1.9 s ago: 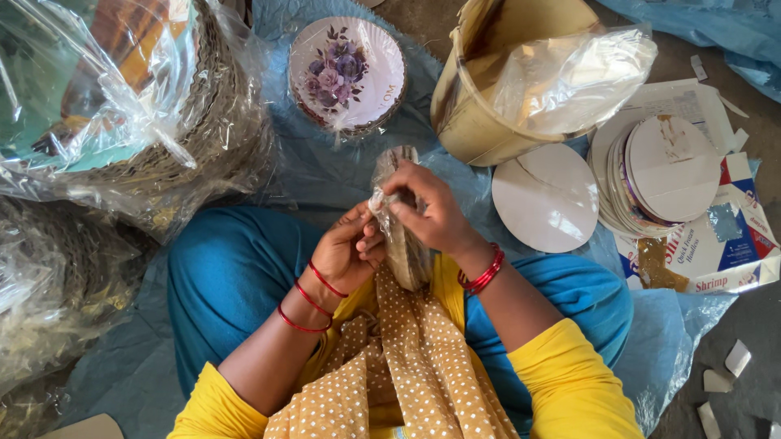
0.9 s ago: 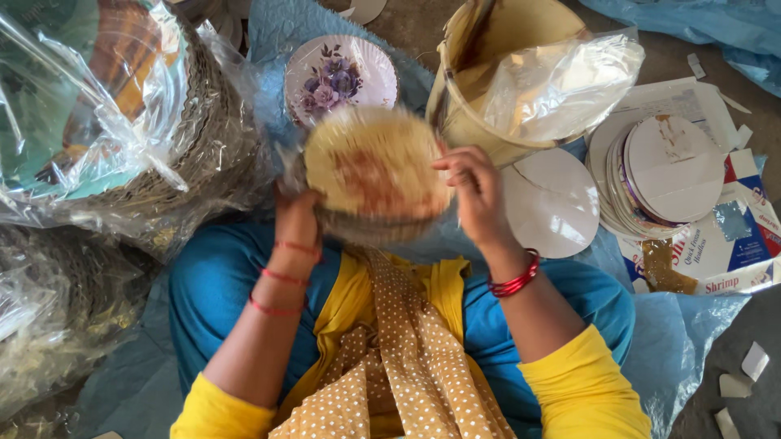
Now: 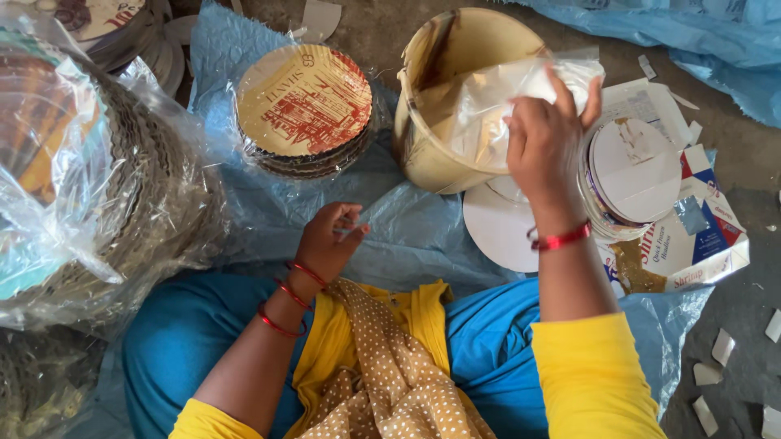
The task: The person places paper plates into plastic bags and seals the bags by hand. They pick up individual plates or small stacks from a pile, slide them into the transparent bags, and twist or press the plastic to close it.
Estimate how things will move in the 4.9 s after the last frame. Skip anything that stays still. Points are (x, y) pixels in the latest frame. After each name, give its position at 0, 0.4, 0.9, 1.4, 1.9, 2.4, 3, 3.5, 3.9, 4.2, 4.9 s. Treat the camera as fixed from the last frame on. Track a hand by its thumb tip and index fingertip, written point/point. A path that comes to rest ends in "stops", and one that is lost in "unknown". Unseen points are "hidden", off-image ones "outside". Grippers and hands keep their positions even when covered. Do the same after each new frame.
clear plastic bag: (525, 112) (527, 106) (405, 162) (491, 246) (414, 232) (385, 235) (382, 239) (376, 240) (393, 211) (401, 241) (397, 262)
left hand: (366, 230)/(357, 211) (373, 247)/(369, 229) (391, 292)/(322, 246) (353, 255)/(352, 253) (372, 289)/(379, 277) (357, 268)/(358, 256) (364, 252)/(350, 261) (338, 243)/(305, 252) (313, 239)/(300, 245) (368, 258)/(380, 248) (315, 266)/(332, 261)
right hand: (508, 118)/(514, 110) (503, 101)/(499, 104) (404, 266)/(411, 266) (652, 237)/(666, 201) (380, 311)/(369, 246) (409, 222)/(413, 221) (402, 218)/(429, 181) (416, 218)/(424, 223) (487, 161)/(498, 158) (434, 184)/(444, 184) (451, 189)/(460, 184)

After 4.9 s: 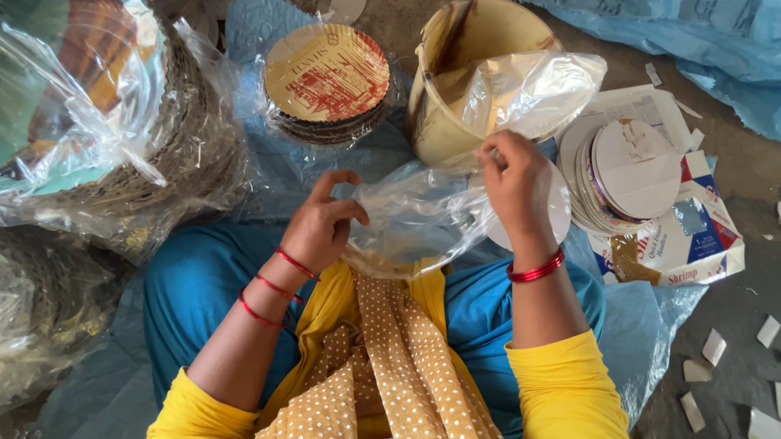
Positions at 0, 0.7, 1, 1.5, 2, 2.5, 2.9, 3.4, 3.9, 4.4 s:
clear plastic bag: (417, 219) (438, 150) (389, 187) (397, 181) (433, 175) (455, 172) (398, 206) (391, 125) (399, 137) (379, 190)
left hand: (340, 219)/(357, 215) (304, 204)/(316, 175) (320, 212)/(332, 189) (327, 206)/(338, 194) (391, 283)/(421, 274) (395, 306)/(421, 304) (363, 266)/(392, 262) (320, 212)/(327, 188) (303, 205)/(300, 173) (332, 212)/(344, 179)
right hand: (472, 154)/(481, 149) (417, 197)/(443, 160) (397, 221)/(402, 176) (404, 229)/(391, 195) (408, 217)/(400, 187) (415, 186)/(427, 154) (404, 200)/(410, 172) (410, 214)/(424, 187) (404, 210)/(411, 185) (395, 233)/(387, 204)

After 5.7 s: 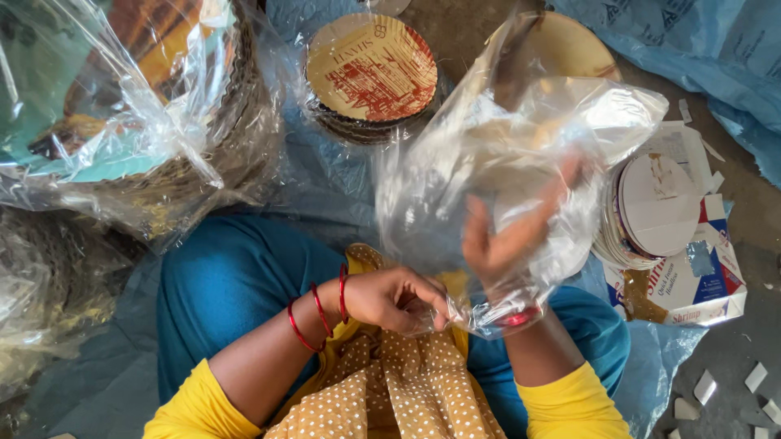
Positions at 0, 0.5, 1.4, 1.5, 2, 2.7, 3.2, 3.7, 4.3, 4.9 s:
bagged stack of yellow paper plates with red print: (370, 73) (370, 73) (363, 74) (363, 64) (356, 43) stops
clear plastic bag: (488, 195) (405, 198) (391, 222) (390, 222) (401, 197) (497, 219) (494, 218) (433, 235) (435, 229) (431, 211)
left hand: (417, 332)/(450, 326) (389, 251)/(406, 236) (435, 333)/(450, 337) (438, 335)/(450, 336) (435, 299)/(450, 292) (453, 383)/(505, 365) (445, 340)/(488, 327) (430, 310)/(466, 290) (426, 299)/(455, 282) (425, 293)/(449, 280)
right hand: (441, 209)/(462, 167) (422, 248)/(417, 230) (354, 157)/(341, 116) (352, 148)/(339, 108) (391, 109)/(384, 82) (476, 203)/(518, 152) (457, 216)/(476, 179) (428, 252)/(425, 220) (427, 249)/(424, 206) (429, 240)/(449, 190)

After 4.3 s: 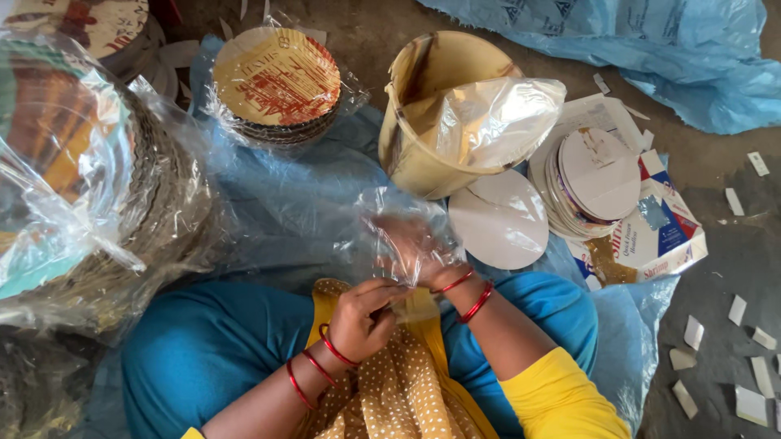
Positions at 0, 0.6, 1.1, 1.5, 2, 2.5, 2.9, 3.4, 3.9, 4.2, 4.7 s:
clear plastic bag: (384, 241) (370, 227) (369, 229) (374, 247) (387, 234) (378, 232) (370, 228) (372, 204) (396, 204) (350, 220) (353, 216)
left hand: (387, 312)/(410, 289) (384, 306)/(402, 288) (392, 323)/(413, 311) (407, 350)/(433, 340) (416, 363)/(443, 353) (398, 325)/(423, 299) (368, 296)/(383, 280) (313, 264)/(322, 219) (305, 273)/(296, 248) (311, 260)/(321, 220) (319, 260)/(333, 220)
right hand: (386, 261)/(372, 221) (376, 254)/(380, 203) (379, 253)/(381, 202) (375, 261)/(368, 219) (384, 234)/(397, 190) (387, 265)/(370, 239) (389, 262)/(374, 227) (391, 277)/(387, 247) (398, 237)/(417, 198) (389, 268)/(378, 238) (379, 260)/(372, 237)

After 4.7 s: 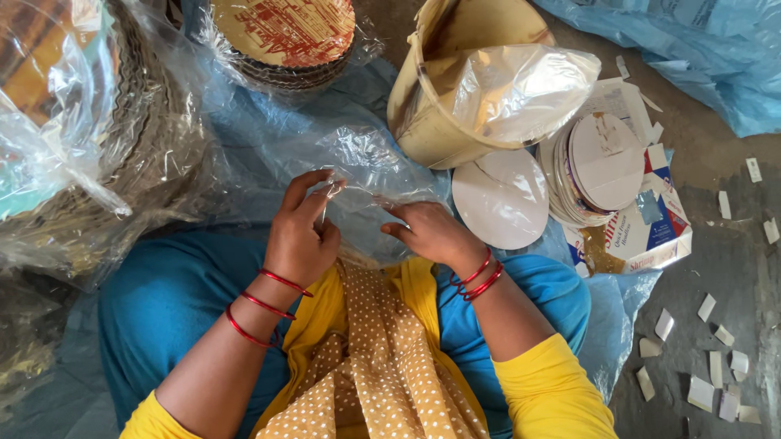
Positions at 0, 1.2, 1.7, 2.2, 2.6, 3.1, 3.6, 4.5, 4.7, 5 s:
clear plastic bag: (364, 180) (431, 183) (385, 209) (387, 210) (383, 213) (383, 212) (386, 218) (392, 209) (460, 159) (430, 173)
left hand: (324, 223)/(344, 182) (396, 301)/(412, 288) (351, 237)/(367, 193) (348, 234)/(367, 191) (346, 234)/(365, 192) (344, 235)/(361, 194) (346, 232)/(362, 191) (406, 340)/(447, 322) (408, 327)/(446, 307) (398, 304)/(433, 272)
right hand: (384, 230)/(379, 205) (394, 194)/(416, 152) (399, 245)/(388, 237) (487, 167)/(491, 166) (481, 180)/(483, 180) (473, 172)/(482, 169) (485, 180)/(486, 180) (395, 208)/(418, 144) (416, 203)/(476, 167) (391, 214)/(395, 171)

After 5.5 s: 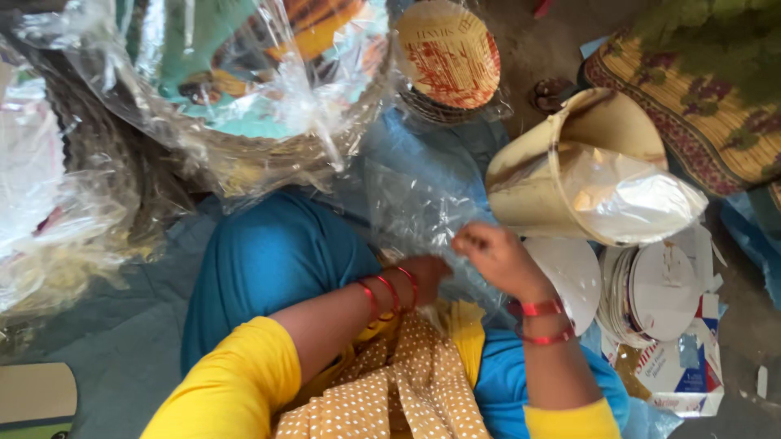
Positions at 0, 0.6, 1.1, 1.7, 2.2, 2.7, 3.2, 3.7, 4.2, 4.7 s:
clear plastic bag: (427, 226) (458, 227) (443, 242) (470, 253) (494, 252) (512, 256) (505, 244) (551, 230) (494, 255) (488, 267)
left hand: (434, 296)/(453, 278) (443, 317)/(443, 312) (437, 317)/(451, 305) (445, 291)/(486, 254) (468, 352)/(526, 341) (467, 344)/(520, 327) (459, 317)/(508, 293) (457, 300)/(503, 271) (444, 259)/(474, 220) (438, 254)/(463, 221)
right hand: (456, 245)/(454, 242) (368, 137)/(358, 134) (533, 276)/(533, 273) (552, 327)/(547, 308) (487, 261)/(523, 219) (484, 265)/(515, 231) (478, 262)/(500, 223) (528, 265)/(585, 243) (523, 289)/(521, 266) (680, 300)/(691, 286)

